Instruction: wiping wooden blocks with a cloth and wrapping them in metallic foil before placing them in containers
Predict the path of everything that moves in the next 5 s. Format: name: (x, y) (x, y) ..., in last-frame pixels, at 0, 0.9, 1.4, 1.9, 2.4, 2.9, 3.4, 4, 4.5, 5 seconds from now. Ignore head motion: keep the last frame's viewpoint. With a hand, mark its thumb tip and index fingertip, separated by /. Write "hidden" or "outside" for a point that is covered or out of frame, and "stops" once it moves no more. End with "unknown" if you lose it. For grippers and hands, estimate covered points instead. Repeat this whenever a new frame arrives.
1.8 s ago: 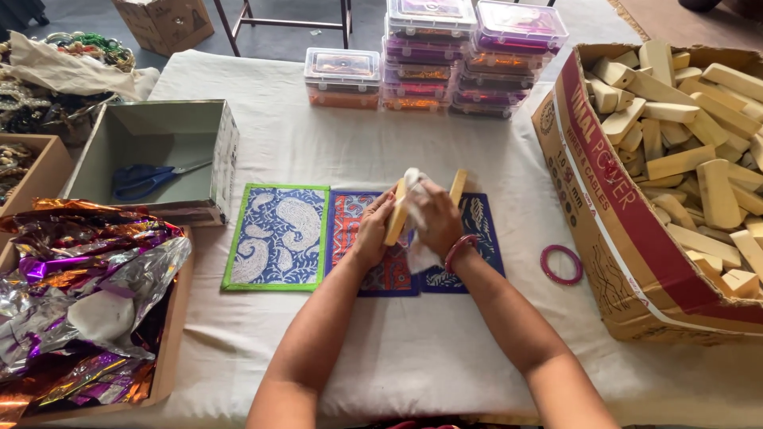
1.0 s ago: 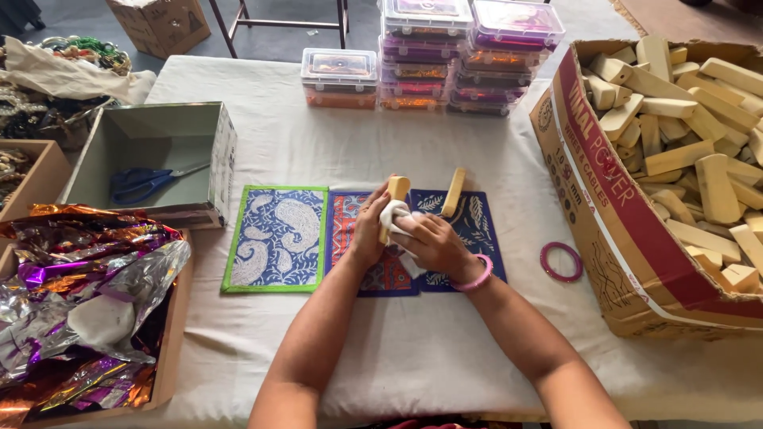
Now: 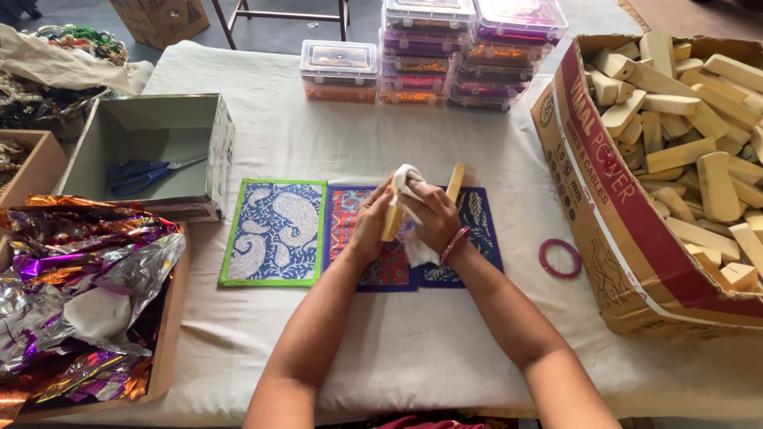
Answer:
pale wooden block: (393, 212) (391, 211) (394, 205) (397, 207) (397, 207) (401, 204) (394, 213) (394, 213) (410, 216) (391, 205)
white cloth: (409, 197) (411, 201) (389, 226) (427, 196) (408, 210) (396, 227) (404, 205) (413, 202) (430, 206) (398, 206)
left hand: (388, 191)/(395, 170) (389, 193)/(399, 176) (389, 191)/(396, 172) (395, 193)/(406, 179) (388, 191)/(400, 180) (390, 193)/(400, 177) (389, 192)/(397, 178) (393, 193)/(405, 178) (421, 224)/(418, 191) (385, 196)/(396, 187)
right hand: (407, 212)/(402, 193) (417, 207)/(404, 189) (390, 242)/(383, 227) (421, 197)/(429, 172) (404, 218)/(401, 213) (387, 251)/(381, 241) (401, 218)/(396, 200) (410, 218)/(402, 205) (432, 185)/(428, 171) (398, 228)/(389, 213)

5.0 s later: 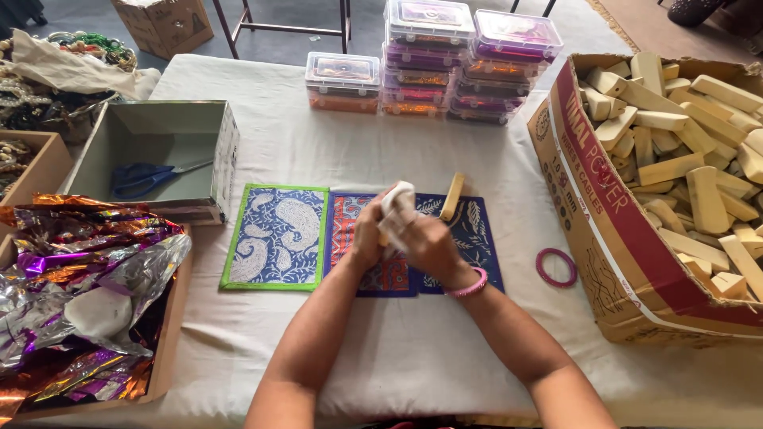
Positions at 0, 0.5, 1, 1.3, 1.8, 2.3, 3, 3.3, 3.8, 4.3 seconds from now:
white cloth: (397, 212) (392, 224) (398, 218) (400, 209) (397, 221) (394, 235) (398, 224) (392, 228) (401, 213) (446, 203)
left hand: (384, 202)/(395, 194) (353, 191)/(399, 180) (388, 197)/(401, 191) (378, 191)/(399, 183) (382, 196)/(395, 185) (385, 197)/(396, 183) (374, 191)/(394, 178) (362, 189)/(386, 179) (385, 200)/(401, 188) (390, 194)/(401, 191)
right hand: (397, 233)/(388, 218) (391, 242)/(388, 228) (402, 234)/(392, 217) (404, 232)/(392, 214) (404, 231)/(390, 223) (393, 256)/(382, 245) (403, 234)/(391, 220) (392, 248)/(384, 230) (391, 235)/(391, 212) (429, 204)/(454, 184)

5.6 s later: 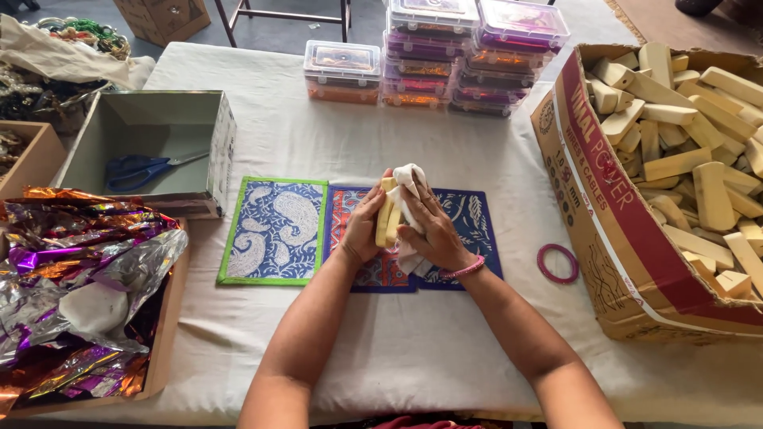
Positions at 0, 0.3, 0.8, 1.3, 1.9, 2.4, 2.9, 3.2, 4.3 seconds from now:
pale wooden block: (384, 212) (380, 204) (386, 220) (398, 195) (397, 190) (404, 194) stops
pale wooden block: (395, 217) (394, 209) (395, 224) (411, 196) (411, 192) (417, 196) (424, 201) (422, 201) (414, 205)
white cloth: (409, 200) (400, 204) (406, 196) (378, 207) (391, 222) (425, 196) (427, 229) (396, 209) (438, 206)
left hand: (381, 191)/(391, 169) (369, 186)/(379, 164) (386, 190)/(402, 174) (386, 193)/(412, 200) (385, 192)/(414, 201) (414, 212)/(416, 190) (417, 211)/(394, 170) (374, 188)/(400, 185) (394, 201)/(379, 169)
right hand: (398, 224)/(404, 183) (390, 248)/(391, 205) (408, 220)/(401, 201) (373, 275)/(366, 229) (386, 242)/(379, 229) (422, 207)/(423, 184) (428, 202)/(425, 188) (390, 234)/(388, 198) (439, 194)/(448, 187)

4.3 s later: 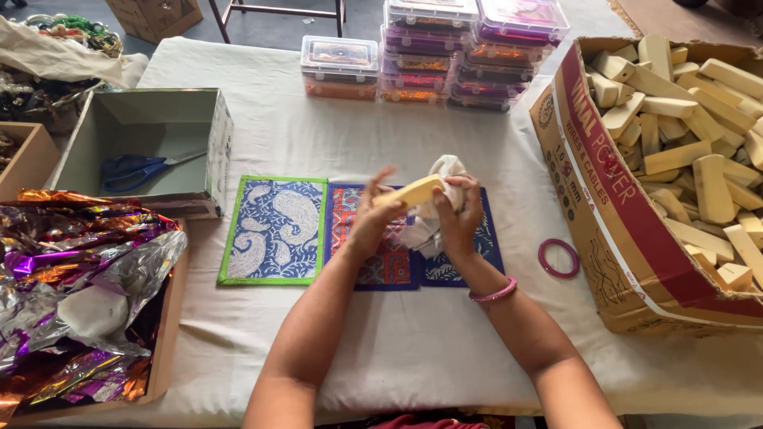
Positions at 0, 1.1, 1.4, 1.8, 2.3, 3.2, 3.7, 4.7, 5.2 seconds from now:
pale wooden block: (408, 193) (391, 194) (396, 204) (394, 179) (396, 202) (424, 207) (417, 192) (390, 192) (406, 168)
pale wooden block: (412, 201) (399, 204) (406, 210) (408, 183) (404, 212) hidden hidden hidden hidden
white cloth: (436, 203) (409, 192) (420, 182) (397, 211) (418, 178) (434, 189) (428, 198) (411, 189) (392, 210)
left hand: (392, 198)/(377, 165) (385, 191)/(404, 180) (389, 192)/(409, 184) (382, 192)/(404, 189) (392, 194)/(413, 193) (423, 218)/(419, 186) (414, 212)/(413, 188) (379, 187)/(403, 182) (376, 195)/(401, 190)
right hand: (438, 191)/(447, 183) (415, 206)/(415, 191) (416, 205)/(411, 186) (410, 218)/(397, 206) (412, 195)/(418, 162) (456, 191)/(444, 179) (426, 203)/(446, 171) (406, 207)/(408, 181) (383, 241)/(380, 221)

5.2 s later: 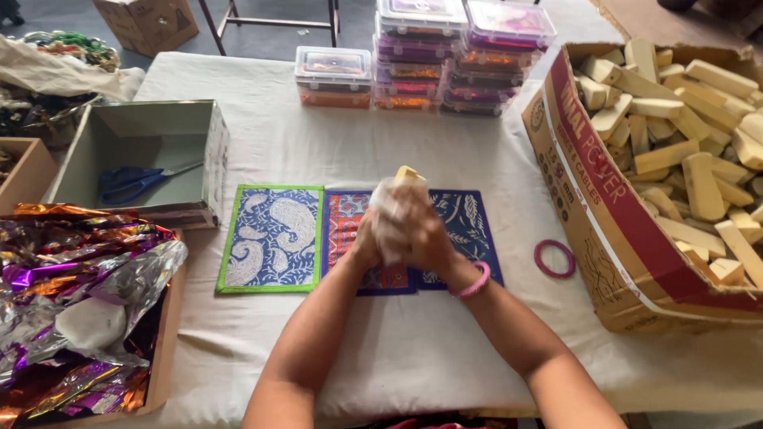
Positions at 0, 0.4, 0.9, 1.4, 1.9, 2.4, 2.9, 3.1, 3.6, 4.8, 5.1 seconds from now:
pale wooden block: (404, 176) (401, 184) (396, 195) (404, 212) (396, 176) (405, 187) (416, 216) (386, 193) hidden (394, 213) (390, 204)
white cloth: (390, 218) (399, 199) (409, 226) (417, 197) (395, 217) (399, 224) (438, 184) (397, 229) (391, 213) (414, 196) (407, 189)
left hand: (374, 204)/(400, 199) (381, 213)/(390, 198) (378, 196)/(389, 182) (404, 209)/(414, 196) (380, 196)/(407, 191) (390, 202)/(404, 186) (407, 213)/(414, 192) (384, 203)/(383, 178) (379, 207)/(401, 194) (392, 204)/(406, 189) (383, 197)/(398, 181)
right hand: (381, 249)/(378, 230) (383, 232)/(388, 194) (392, 226)/(409, 207) (417, 214)/(426, 188) (390, 238)/(383, 220) (397, 234)/(395, 210) (423, 203)/(426, 177) (410, 224)/(410, 200) (382, 255)/(375, 220) (409, 220)/(410, 214) (397, 216)/(410, 181)

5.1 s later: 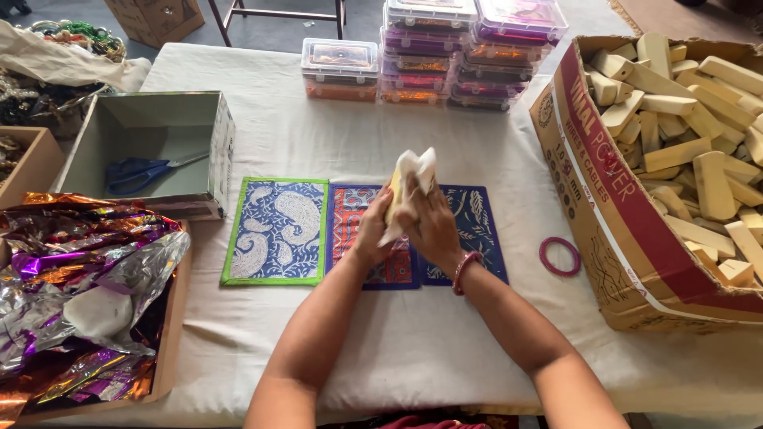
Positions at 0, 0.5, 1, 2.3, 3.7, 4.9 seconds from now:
pale wooden block: (393, 197) (398, 194) (403, 192) hidden hidden (413, 187)
white cloth: (411, 181) (408, 201) (419, 200) (419, 212) (418, 215) (395, 226)
left hand: (386, 190)/(402, 173) (405, 203)/(418, 188) (396, 195)/(408, 176) (401, 197)/(418, 188) (399, 200)/(417, 184) (392, 196)/(409, 187)
right hand: (401, 208)/(414, 173) (414, 212)/(431, 179) (416, 209)/(423, 195) (423, 195)/(423, 175) (425, 200)/(439, 187) (405, 229)/(404, 228)

